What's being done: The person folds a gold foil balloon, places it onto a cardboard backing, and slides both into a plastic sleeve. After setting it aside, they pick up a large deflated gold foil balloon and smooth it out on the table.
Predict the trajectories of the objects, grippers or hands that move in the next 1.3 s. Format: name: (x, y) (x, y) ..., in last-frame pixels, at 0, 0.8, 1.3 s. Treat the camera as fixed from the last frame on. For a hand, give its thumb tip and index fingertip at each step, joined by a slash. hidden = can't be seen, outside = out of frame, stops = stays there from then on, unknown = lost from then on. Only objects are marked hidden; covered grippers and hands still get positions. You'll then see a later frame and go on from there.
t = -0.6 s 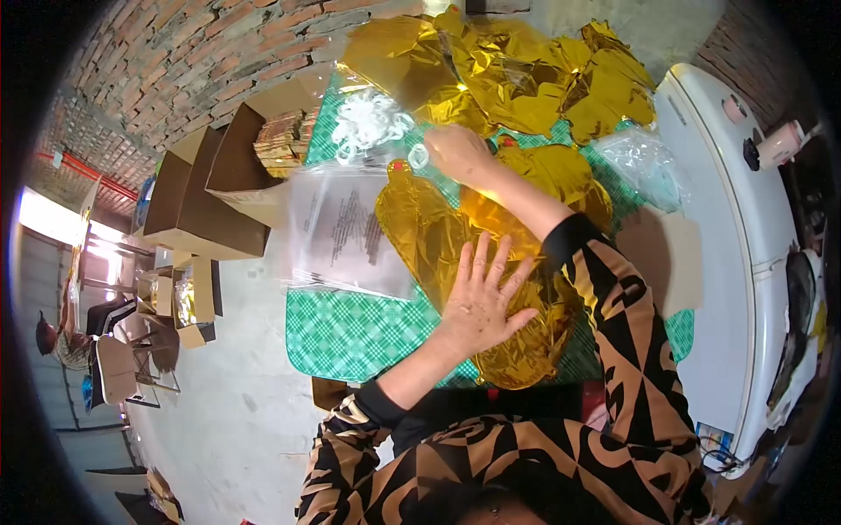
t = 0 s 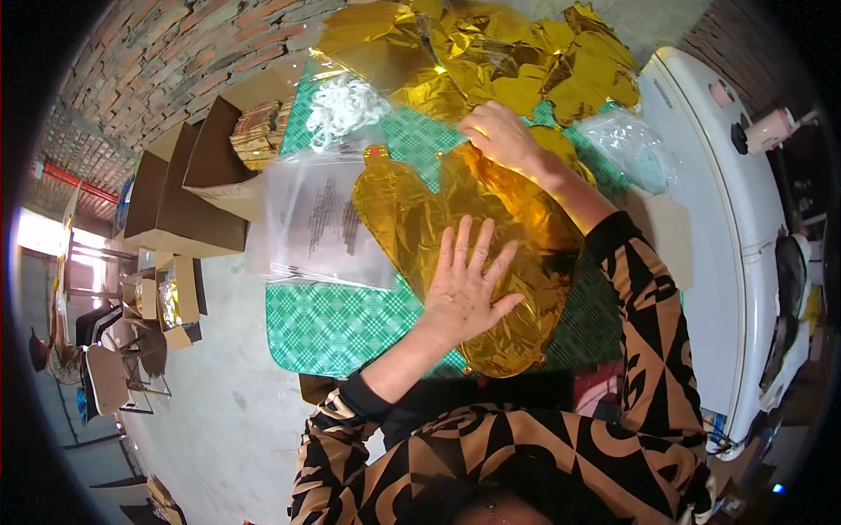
large gold foil balloon: (476, 243) (482, 232) (499, 245)
right hand: (467, 131)/(464, 129) (568, 158)/(569, 150) (558, 317)/(555, 298)

